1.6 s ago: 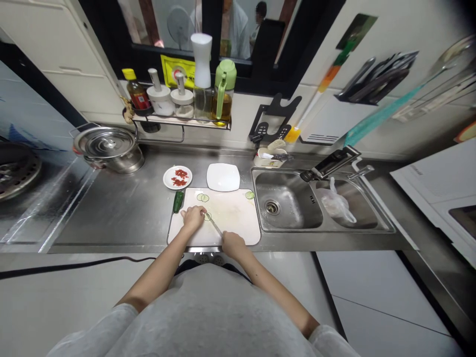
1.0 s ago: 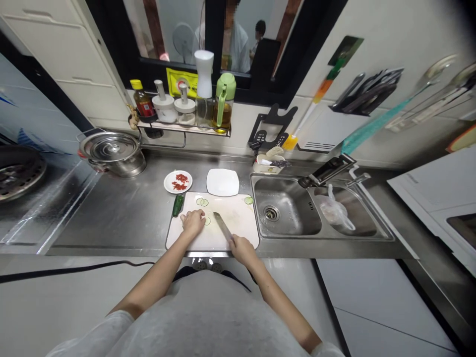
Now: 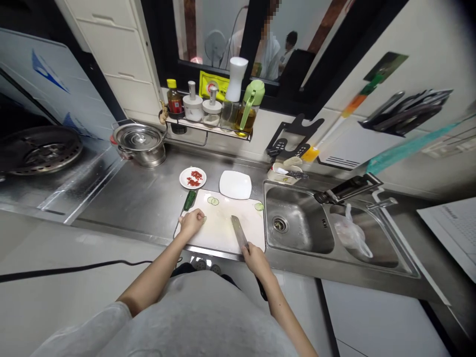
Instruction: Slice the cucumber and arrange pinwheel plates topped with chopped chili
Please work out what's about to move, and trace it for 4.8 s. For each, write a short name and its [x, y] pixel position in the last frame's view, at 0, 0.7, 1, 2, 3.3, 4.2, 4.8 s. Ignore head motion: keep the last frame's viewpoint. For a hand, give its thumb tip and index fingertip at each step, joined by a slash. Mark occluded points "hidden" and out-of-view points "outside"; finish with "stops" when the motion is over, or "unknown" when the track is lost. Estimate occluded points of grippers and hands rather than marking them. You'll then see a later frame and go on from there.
kitchen knife with black handle: [242, 239] [241, 238] [241, 238] [236, 239] [225, 236] [223, 234] [229, 235]
thin cucumber slice: [211, 200] [211, 200] [212, 200] [214, 219] stops
left hand: [204, 218]/[203, 217] [203, 209]/[204, 206] [213, 201]/[215, 197] [211, 217]/[214, 215] [208, 218]/[213, 215] [207, 218]/[213, 216] [211, 216]/[213, 215]
right hand: [244, 246]/[245, 250] [243, 247]/[244, 250] [244, 247]/[244, 250] [241, 250]/[241, 253] [231, 248]/[230, 249] [229, 245]/[227, 243] [234, 245]/[235, 246]

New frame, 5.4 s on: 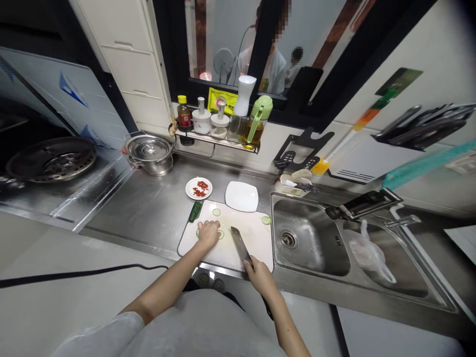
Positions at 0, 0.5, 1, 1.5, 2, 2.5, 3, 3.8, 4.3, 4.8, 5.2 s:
kitchen knife with black handle: [242, 250] [242, 249] [240, 248] [241, 248] [244, 249] [245, 250] [236, 254] [232, 253] [230, 250] stops
thin cucumber slice: [221, 234] [221, 234] [202, 232] [202, 230] hidden hidden hidden hidden hidden hidden hidden
thin cucumber slice: [216, 212] [216, 212] [216, 212] [216, 212] [217, 211] [223, 224] [219, 234] stops
left hand: [218, 231]/[219, 229] [217, 231]/[221, 231] [199, 229]/[200, 227] [203, 225]/[204, 224] [214, 209]/[219, 209] [222, 222]/[222, 221] [215, 230]/[218, 229] stops
right hand: [246, 260]/[246, 263] [246, 259]/[245, 259] [244, 258]/[245, 262] [244, 259]/[245, 264] [248, 262]/[247, 264] [248, 262]/[249, 267] [241, 265]/[242, 268] [239, 265]/[237, 266] [237, 264]/[235, 263] stops

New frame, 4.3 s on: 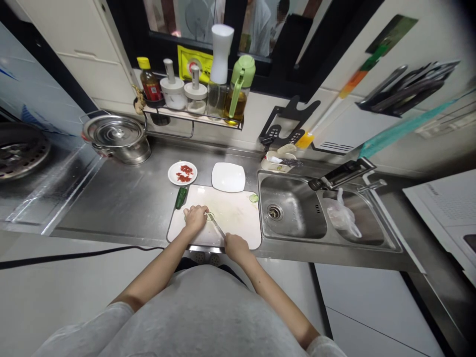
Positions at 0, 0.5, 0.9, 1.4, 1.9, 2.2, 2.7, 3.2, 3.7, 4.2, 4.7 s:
kitchen knife with black handle: [220, 230] [220, 229] [221, 231] [252, 225] [254, 220] [253, 218] [253, 216] stops
white square plate: [228, 177] [228, 177] [228, 177] [228, 177] [228, 177] [228, 177] [228, 177] [228, 177] [230, 177] [231, 175] [229, 186]
thin cucumber slice: [210, 216] [210, 216] [209, 216] [212, 217] [192, 217] stops
left hand: [205, 214]/[208, 213] [205, 214]/[208, 213] [205, 215]/[208, 213] [208, 215]/[210, 215] [192, 216]/[193, 214] [189, 215]/[192, 215] [187, 215]/[191, 214] [204, 198]/[203, 193] [214, 183]/[214, 180] [212, 179]/[213, 181] [207, 189]/[207, 192]
right hand: [228, 242]/[226, 241] [228, 241]/[226, 240] [228, 240]/[228, 240] [250, 229]/[251, 230] [252, 221]/[254, 223] [252, 221]/[259, 223] [251, 221]/[260, 222] [250, 190]/[253, 187] [246, 185]/[246, 182] [247, 180]/[247, 179] [248, 190]/[249, 190]

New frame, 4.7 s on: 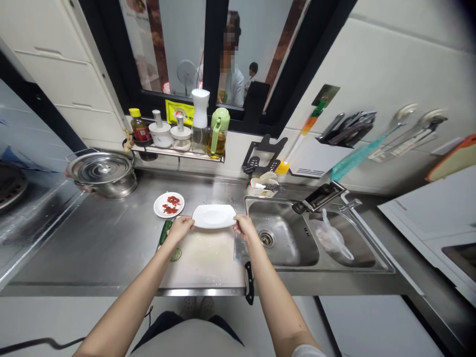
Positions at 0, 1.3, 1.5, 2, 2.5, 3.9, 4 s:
white square plate: [214, 216] [206, 249] stops
thin cucumber slice: [176, 254] [176, 254] [176, 254] [176, 254] [174, 253] [198, 256] [200, 253]
left hand: [192, 220]/[193, 223] [186, 260]/[186, 255] [186, 261]/[185, 255] [176, 261]/[176, 257] [173, 255]/[171, 251] [198, 252]/[195, 252] [197, 247]/[197, 249]
right hand: [234, 218]/[234, 219] [228, 257]/[229, 251] [227, 258]/[228, 252] [229, 252]/[234, 247] [229, 258]/[229, 252] [203, 250]/[202, 254] [203, 248]/[203, 252]

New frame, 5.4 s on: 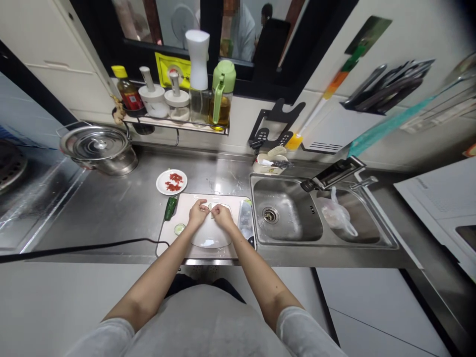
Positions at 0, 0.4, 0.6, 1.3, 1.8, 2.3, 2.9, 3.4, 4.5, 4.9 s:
thin cucumber slice: [179, 229] [179, 229] [179, 229] [179, 229] [179, 229] [180, 229] [180, 228] [181, 229] [204, 215] [203, 215]
left hand: [209, 210]/[207, 201] [207, 209]/[209, 201] [208, 208]/[211, 203] [209, 208]/[211, 204] [209, 209]/[211, 204] [188, 209]/[188, 204] [178, 231]/[177, 227] [181, 229]/[181, 227] [203, 212]/[202, 202] [202, 211]/[199, 200]
right hand: [214, 210]/[212, 212] [214, 209]/[214, 210] [214, 209]/[214, 208] [215, 211]/[215, 210] [216, 212]/[216, 211] [237, 212]/[234, 213] [235, 224]/[233, 226] [222, 228]/[220, 230] [207, 214]/[207, 217] [208, 217]/[208, 221]

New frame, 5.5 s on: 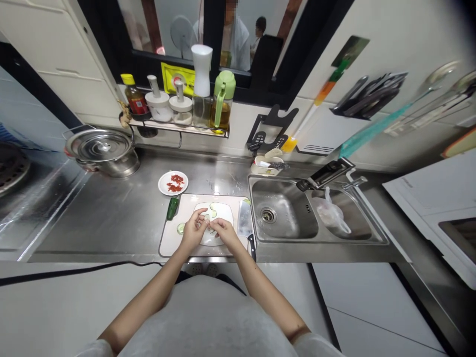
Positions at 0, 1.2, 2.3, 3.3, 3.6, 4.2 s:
thin cucumber slice: [209, 224] [211, 210] stops
left hand: [209, 220]/[207, 210] [209, 210]/[209, 208] [210, 208]/[209, 208] [212, 207]/[211, 205] [202, 206]/[202, 203] [178, 226]/[177, 223]
right hand: [210, 222]/[211, 228] [217, 206]/[214, 207] [217, 206]/[217, 206] [215, 216]/[214, 217] [223, 213]/[222, 211] [234, 222]/[230, 222]

